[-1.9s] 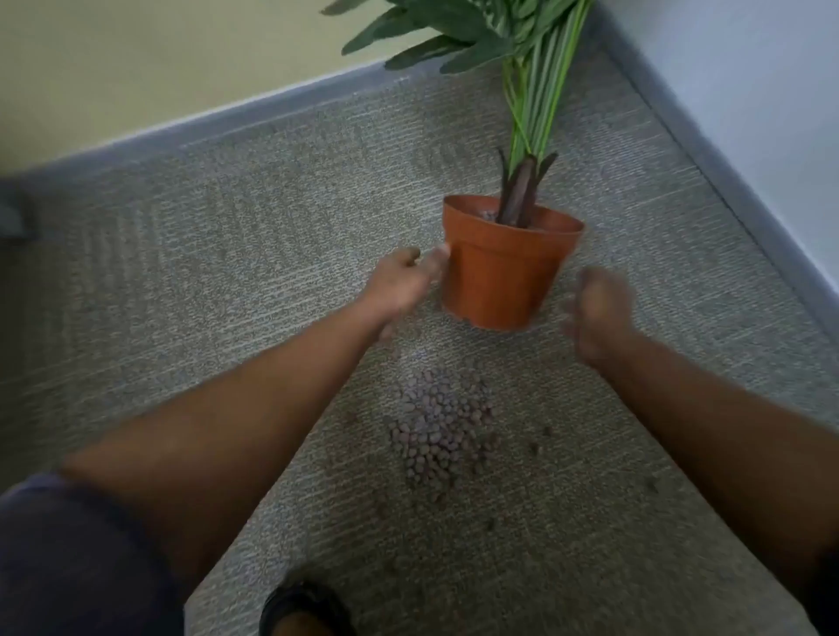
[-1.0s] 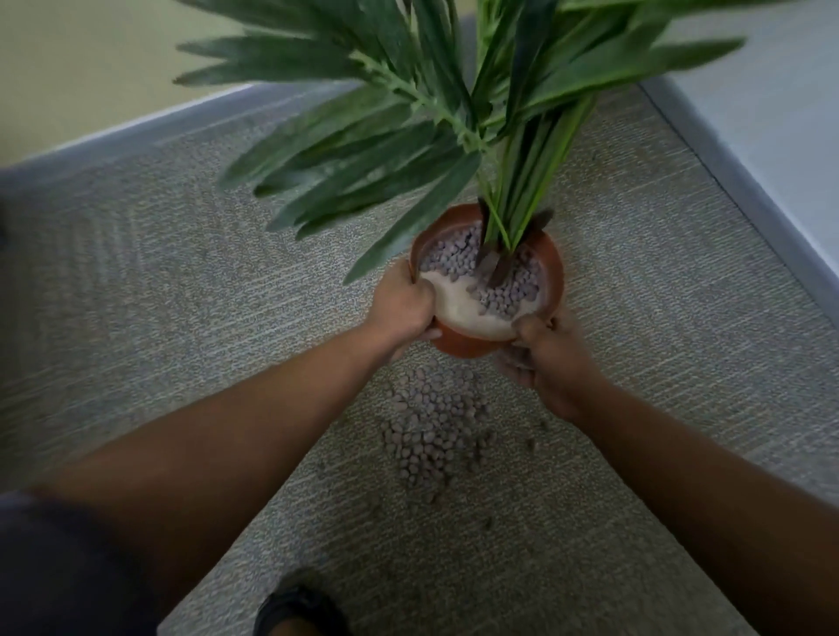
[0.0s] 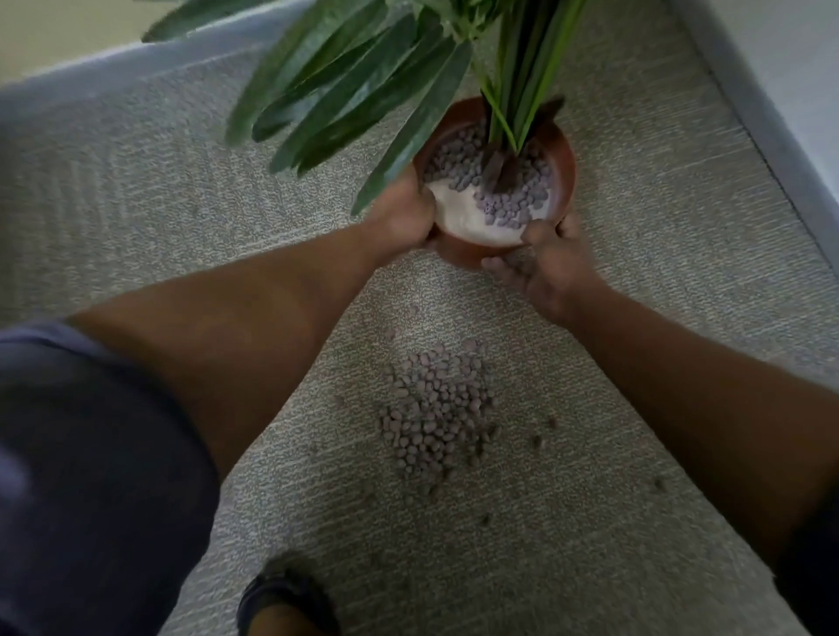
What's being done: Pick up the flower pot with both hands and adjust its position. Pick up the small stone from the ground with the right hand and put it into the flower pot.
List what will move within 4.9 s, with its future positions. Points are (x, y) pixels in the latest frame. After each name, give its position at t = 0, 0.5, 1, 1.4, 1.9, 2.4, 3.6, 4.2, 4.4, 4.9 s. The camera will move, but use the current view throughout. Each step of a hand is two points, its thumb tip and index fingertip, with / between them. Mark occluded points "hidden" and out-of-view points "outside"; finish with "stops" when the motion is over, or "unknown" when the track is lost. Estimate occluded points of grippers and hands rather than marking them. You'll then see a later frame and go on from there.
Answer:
few small gray-brown stones: hidden hidden hidden (483, 331) (468, 312) (451, 292) hidden hidden hidden hidden
few small gray-brown stones: hidden hidden hidden hidden hidden hidden hidden (396, 331) (412, 325) (464, 211)
left hand: (433, 182)/(439, 179) (440, 179)/(454, 185) (425, 277)/(413, 255) (364, 391)/(395, 293) stops
right hand: (521, 228)/(531, 207) (523, 231)/(535, 211) (528, 235)/(519, 241) (467, 345)/(469, 347) (468, 354)/(469, 338) (445, 296)/(445, 292) (407, 331)/(412, 310) (390, 339)/(388, 336) (399, 336)/(399, 334) (446, 206)/(445, 206)

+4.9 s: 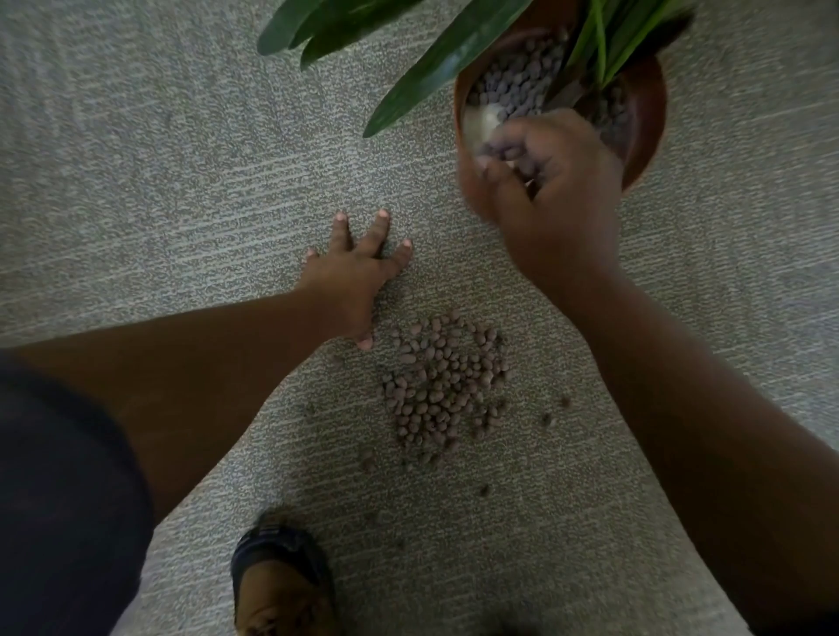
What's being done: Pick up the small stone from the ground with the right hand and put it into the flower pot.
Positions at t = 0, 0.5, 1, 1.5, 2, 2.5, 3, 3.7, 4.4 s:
left hand: (361, 350)/(407, 240) (361, 349)/(407, 241) (361, 350)/(407, 242) (362, 347)/(406, 240) (466, 332)/(474, 286) (504, 363)/(515, 334) (494, 364)/(507, 352) (495, 359)/(504, 354) (553, 244)/(563, 246)
right hand: (495, 151)/(492, 150) (521, 301)/(516, 284) (545, 305)/(554, 285) (529, 320)/(550, 274) (528, 320)/(548, 273) (538, 319)/(553, 273) (544, 320)/(556, 275) (548, 320)/(555, 274) (553, 322)/(559, 276)

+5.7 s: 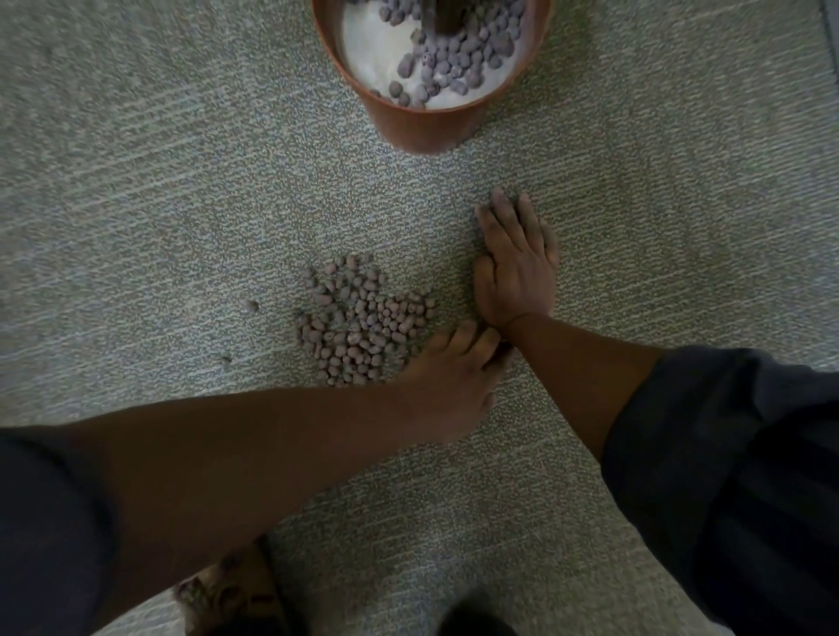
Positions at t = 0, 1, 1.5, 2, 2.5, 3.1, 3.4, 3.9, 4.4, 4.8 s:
few small gray-brown stones: hidden hidden hidden (367, 271) (361, 106) hidden hidden hidden hidden hidden
left hand: (494, 390)/(507, 337) (389, 111)/(390, 88) (350, 284)/(368, 263) (357, 277)/(371, 273) (357, 83)/(397, 80) (333, 83)/(353, 51) (325, 284)/(353, 250) (327, 303)/(350, 284) (328, 299)/(347, 288) (327, 294)/(345, 282)

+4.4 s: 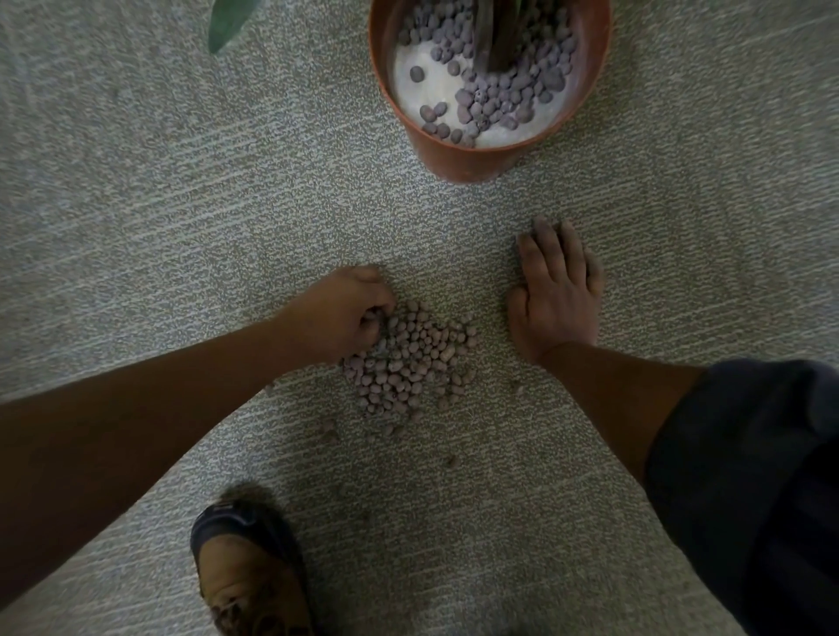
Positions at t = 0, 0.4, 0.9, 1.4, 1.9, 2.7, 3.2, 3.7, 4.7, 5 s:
few small gray-brown stones: (375, 316) (383, 318) (392, 290) (405, 254) (461, 111) hidden hidden hidden hidden hidden
few small gray-brown stones: hidden hidden hidden hidden hidden hidden (408, 295) (438, 98) hidden hidden
left hand: (370, 327)/(388, 315) (369, 321)/(386, 309) (362, 315)/(390, 310) (434, 240)/(450, 238) (469, 122)/(483, 97) (423, 330)/(439, 318) (436, 289)/(441, 275) (413, 45)/(481, 64) (394, 350)/(417, 307) (401, 343)/(418, 326)

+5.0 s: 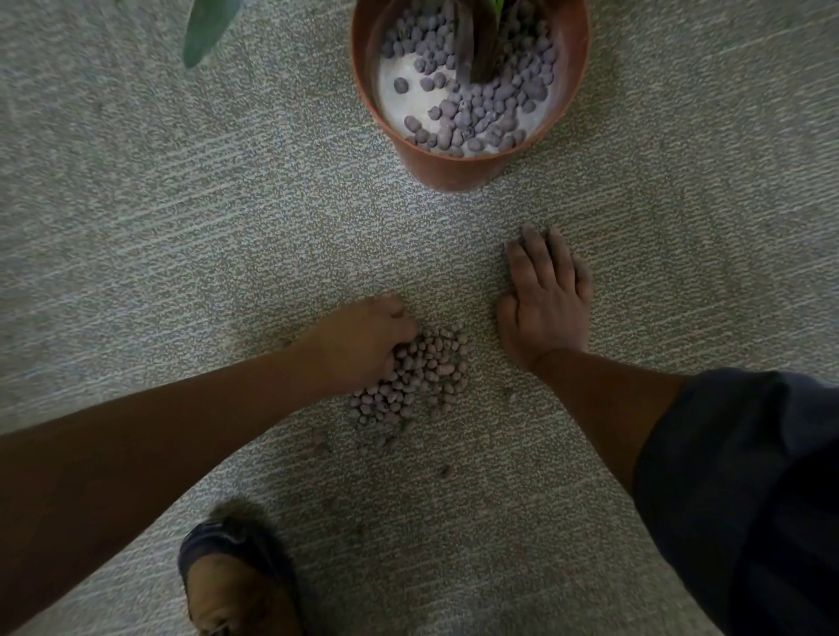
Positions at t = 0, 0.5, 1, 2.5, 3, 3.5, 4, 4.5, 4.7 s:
few small gray-brown stones: hidden (387, 310) (443, 117) hidden hidden hidden hidden hidden hidden
few small gray-brown stones: hidden hidden hidden (278, 351) (321, 328) (374, 288) hidden hidden hidden
left hand: (392, 353)/(409, 335) (392, 303)/(404, 295) (426, 70)/(485, 97) (281, 377)/(289, 337) (339, 333)/(344, 327) (383, 292)/(394, 296) (430, 112)/(444, 90) (421, 377)/(439, 326) (419, 351)/(439, 321)

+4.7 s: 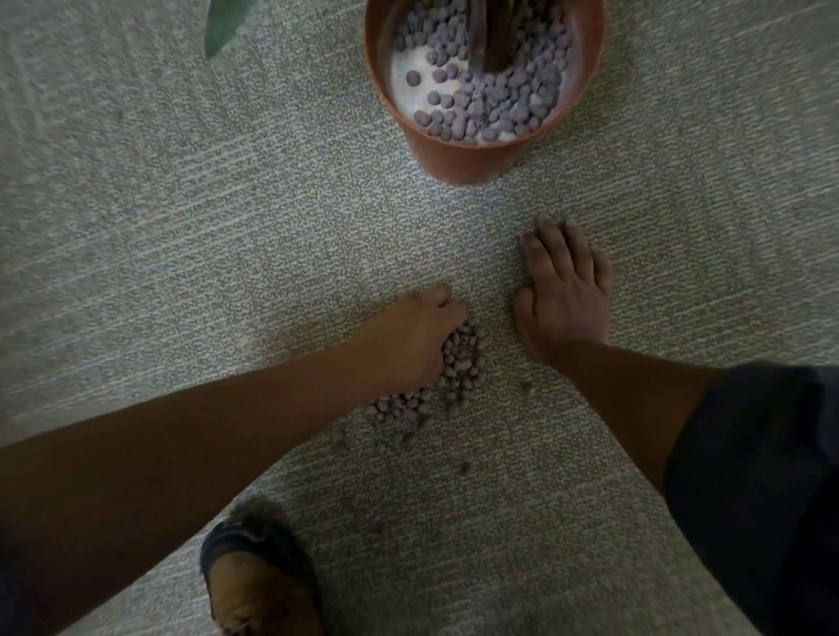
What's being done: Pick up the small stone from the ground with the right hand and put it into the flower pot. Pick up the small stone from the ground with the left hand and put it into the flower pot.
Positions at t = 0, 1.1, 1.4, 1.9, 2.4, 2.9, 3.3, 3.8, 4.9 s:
few small gray-brown stones: hidden (422, 168) (424, 90) hidden hidden hidden hidden hidden hidden
few small gray-brown stones: hidden hidden hidden hidden hidden hidden hidden (388, 362) (463, 88)
left hand: (435, 346)/(456, 316) (416, 139)/(456, 137) (419, 77)/(447, 66) (388, 257)/(354, 189) (380, 327)/(358, 229) (377, 324)/(360, 231) (379, 314)/(360, 229) (378, 325)/(360, 232) (382, 332)/(359, 261)
right hand: (528, 284)/(534, 235) (527, 283)/(534, 236) (527, 283)/(533, 237) (528, 284)/(534, 237) (526, 284)/(534, 237) (424, 319)/(422, 293) (348, 372)/(339, 350) (379, 355)/(382, 352) (436, 98)/(439, 86)

